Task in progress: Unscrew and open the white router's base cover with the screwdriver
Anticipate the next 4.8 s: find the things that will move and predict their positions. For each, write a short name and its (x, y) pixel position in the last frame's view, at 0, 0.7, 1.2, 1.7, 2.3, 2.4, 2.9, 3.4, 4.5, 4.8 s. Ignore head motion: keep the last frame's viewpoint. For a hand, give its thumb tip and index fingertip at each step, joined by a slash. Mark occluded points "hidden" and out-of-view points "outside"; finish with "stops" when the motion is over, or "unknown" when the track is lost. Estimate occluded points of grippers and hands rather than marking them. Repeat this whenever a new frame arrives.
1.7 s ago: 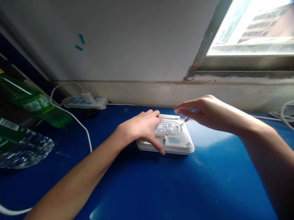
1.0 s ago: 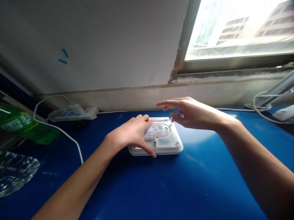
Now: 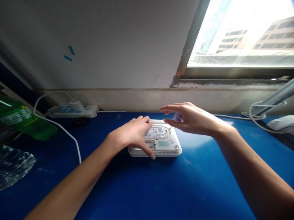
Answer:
screwdriver with clear purple handle: (175, 118) (177, 117) (175, 116) (174, 116) (181, 112) (183, 109) (180, 112) (180, 113) (175, 118) (176, 117)
left hand: (157, 159)/(155, 131) (157, 160)/(155, 131) (157, 160)/(156, 130) (157, 160)/(156, 130) (158, 158)/(156, 127) (161, 151)/(158, 125) (163, 141)/(160, 129) (162, 141)/(157, 133) stops
right hand: (166, 120)/(158, 111) (168, 116)/(162, 116) (166, 117)/(159, 113) (171, 120)/(157, 106) (176, 115)/(163, 100) (177, 114)/(165, 99) (175, 116)/(163, 103) (175, 117)/(162, 105) (170, 116)/(157, 103) (169, 116)/(160, 106)

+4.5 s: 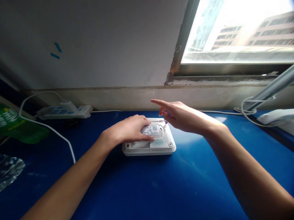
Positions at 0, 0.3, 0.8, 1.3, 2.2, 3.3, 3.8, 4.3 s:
screwdriver with clear purple handle: (169, 116) (170, 115) (170, 115) (170, 114) (169, 113) (189, 102) (200, 107) (210, 111)
left hand: (156, 140)/(150, 132) (156, 140)/(150, 132) (156, 140)/(150, 131) (156, 140)/(150, 132) (155, 140)/(152, 130) (166, 126)/(167, 126) (181, 136)/(179, 136) (178, 134)/(173, 131)
right hand: (164, 114)/(151, 101) (163, 114)/(154, 105) (162, 112)/(157, 111) (165, 112)/(155, 107) (162, 118)/(156, 101) (180, 109)/(173, 83) unknown

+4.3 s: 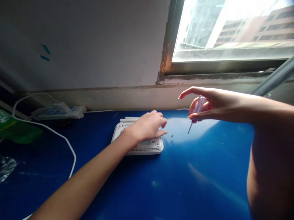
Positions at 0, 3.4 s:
screwdriver with clear purple handle: (197, 111) (161, 135)
right hand: (191, 116)/(182, 99) (155, 136)/(152, 124)

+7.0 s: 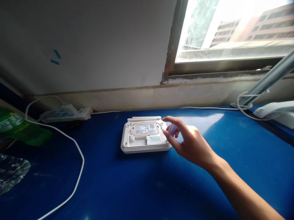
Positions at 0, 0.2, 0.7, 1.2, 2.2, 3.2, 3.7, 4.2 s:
right hand: (165, 132)/(161, 120) (165, 132)/(161, 120) (165, 132)/(161, 121) (166, 130)/(167, 130) (162, 130)/(144, 118) (161, 130)/(153, 130) (160, 130)/(150, 126) (163, 130)/(150, 126)

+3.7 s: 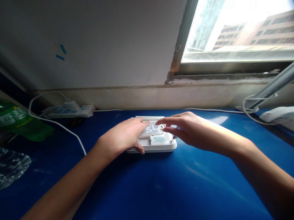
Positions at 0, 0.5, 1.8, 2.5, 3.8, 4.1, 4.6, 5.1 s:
right hand: (166, 130)/(155, 125) (169, 130)/(155, 125) (165, 130)/(154, 125) (168, 134)/(153, 123) stops

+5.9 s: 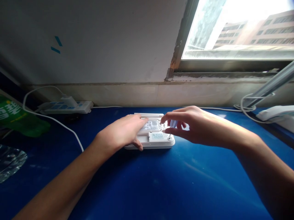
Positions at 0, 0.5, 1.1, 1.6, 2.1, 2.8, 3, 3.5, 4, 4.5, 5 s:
white router: (149, 131) (149, 131) (149, 131) (149, 131) (149, 131) (149, 132) (149, 132) (155, 134) (155, 132) (155, 129) (152, 129)
screwdriver with clear purple handle: (173, 125) (179, 125) (192, 119) (210, 108) (217, 108) (210, 109) (203, 112) (195, 113) (189, 122) (182, 125) hidden
left hand: (140, 150)/(151, 123) (141, 150)/(148, 125) (149, 145)/(153, 119) (173, 127)/(175, 129) (174, 126)/(175, 129) (171, 128)/(170, 122) (149, 150)/(160, 123) (157, 129)/(146, 123) (161, 160)/(156, 119) (157, 154)/(156, 117) (152, 153)/(155, 116)
right hand: (167, 131)/(160, 124) (173, 134)/(174, 115) (181, 130)/(189, 103) (195, 115)/(215, 93) (203, 113)/(219, 95) (198, 115)/(211, 97) (192, 119)/(203, 99) (182, 122)/(201, 97) (180, 131)/(194, 108) (171, 124)/(184, 129) unknown

